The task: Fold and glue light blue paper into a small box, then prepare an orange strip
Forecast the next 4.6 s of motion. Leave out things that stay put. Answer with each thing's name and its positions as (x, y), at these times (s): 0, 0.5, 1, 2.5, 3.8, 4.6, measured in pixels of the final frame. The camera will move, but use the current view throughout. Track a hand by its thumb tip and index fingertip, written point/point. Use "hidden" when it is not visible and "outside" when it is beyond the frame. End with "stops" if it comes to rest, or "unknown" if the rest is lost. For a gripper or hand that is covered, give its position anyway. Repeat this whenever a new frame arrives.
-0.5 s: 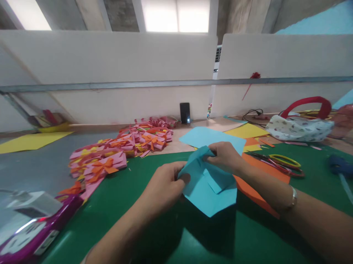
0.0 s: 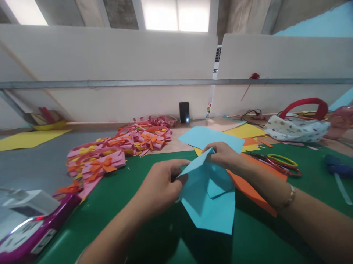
folded light blue paper: (208, 192) (197, 166) (180, 159) (193, 166) (194, 168) (198, 163)
left hand: (189, 177)/(199, 170) (188, 177)/(189, 170) (168, 177)/(168, 175) (187, 202)/(190, 202) (183, 188)/(183, 201) (190, 186)/(192, 183)
right hand: (206, 158)/(208, 160) (206, 150)/(209, 156) (205, 167)/(195, 173) (206, 203)/(196, 209) (208, 208)/(201, 218) (205, 192)/(207, 199)

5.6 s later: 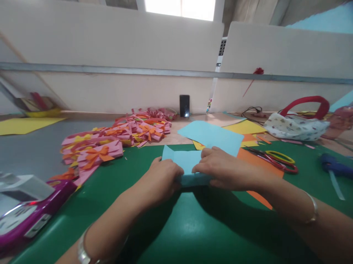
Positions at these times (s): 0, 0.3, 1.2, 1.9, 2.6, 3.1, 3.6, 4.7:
folded light blue paper: (186, 166) (188, 166) (188, 169) (187, 168) (182, 170) (181, 170) (188, 166) (193, 143)
left hand: (176, 183)/(177, 189) (180, 185)/(183, 183) (180, 183)/(179, 178) (180, 174)/(179, 175) (173, 174)/(175, 178) (166, 174)/(168, 174) (182, 186)/(181, 176) (164, 147)/(156, 129)
right hand: (213, 177)/(205, 181) (212, 179)/(202, 178) (207, 179)/(202, 172) (204, 180)/(197, 180) (199, 175)/(194, 178) (202, 177)/(194, 179) (203, 177)/(199, 172) (205, 156)/(203, 156)

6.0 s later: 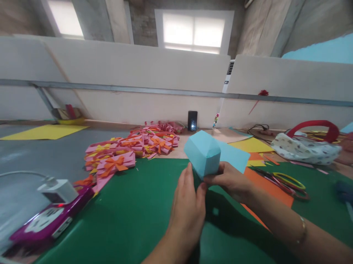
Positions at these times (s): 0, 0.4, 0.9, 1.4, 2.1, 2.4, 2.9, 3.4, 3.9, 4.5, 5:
folded light blue paper: (202, 154) (207, 171) (203, 163) (202, 162) (204, 160) (205, 158) (208, 158) (207, 157) (206, 157) (204, 155) (203, 159)
left hand: (201, 182)/(194, 163) (197, 179)/(199, 173) (201, 181)/(194, 164) (205, 186)/(203, 171) (204, 184)/(199, 178) (203, 183)/(199, 176) (203, 182)/(203, 176) (199, 177)/(199, 177) (196, 179)/(199, 181) (196, 179)/(198, 182) (195, 176)/(197, 178)
right hand: (202, 183)/(198, 175) (204, 179)/(203, 178) (208, 181)/(202, 171) (207, 190)/(204, 183) (205, 189)/(203, 190) (204, 187)/(199, 187) (205, 186)/(205, 187) (205, 180)/(207, 176) (207, 177)/(202, 174) (207, 174)/(204, 176) (204, 179)/(201, 181)

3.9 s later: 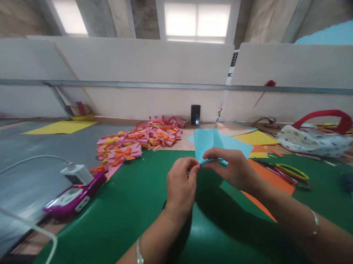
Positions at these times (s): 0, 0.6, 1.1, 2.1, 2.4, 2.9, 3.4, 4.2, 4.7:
folded light blue paper: (207, 146) (204, 144) (204, 148) (212, 146) (216, 149) (213, 152) (210, 148) (207, 148) (204, 149)
right hand: (207, 164)/(202, 161) (207, 161)/(204, 163) (204, 166)/(201, 168) (202, 163)/(210, 138) (207, 172)/(207, 168) (209, 150)/(209, 160) (202, 173)/(201, 162) (205, 165)/(206, 161) (208, 162)/(207, 155)

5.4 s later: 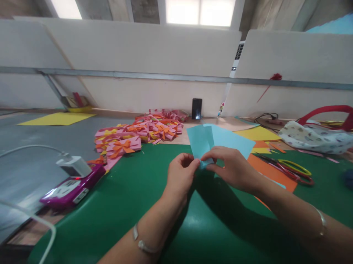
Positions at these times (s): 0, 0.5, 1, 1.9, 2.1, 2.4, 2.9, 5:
folded light blue paper: (201, 144) (202, 144) (208, 142) (213, 141) (212, 144) (215, 150) (218, 180) (217, 176)
left hand: (202, 161)/(196, 161) (200, 160)/(198, 162) (202, 162)/(205, 158) (201, 161)/(201, 159) (201, 160)/(201, 158) (204, 156)/(202, 150) (232, 185)/(204, 145) (203, 167)/(194, 165)
right hand: (209, 166)/(202, 163) (206, 161)/(203, 162) (208, 157)/(205, 158) (209, 153)/(202, 153) (211, 151)/(206, 154) (217, 149)/(208, 147) (216, 156)/(212, 157) (223, 157)/(213, 157)

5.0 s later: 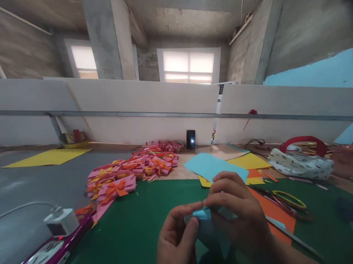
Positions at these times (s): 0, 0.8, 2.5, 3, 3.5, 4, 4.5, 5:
folded light blue paper: (211, 226) (212, 220) (204, 224) (203, 229) (213, 256) outside outside outside
left hand: (197, 216)/(190, 212) (197, 210)/(190, 206) (194, 223)/(198, 219) unknown
right hand: (214, 202)/(205, 205) (216, 201)/(209, 210) (209, 208)/(206, 220) (210, 206)/(208, 224) (226, 240)/(219, 262) outside outside outside

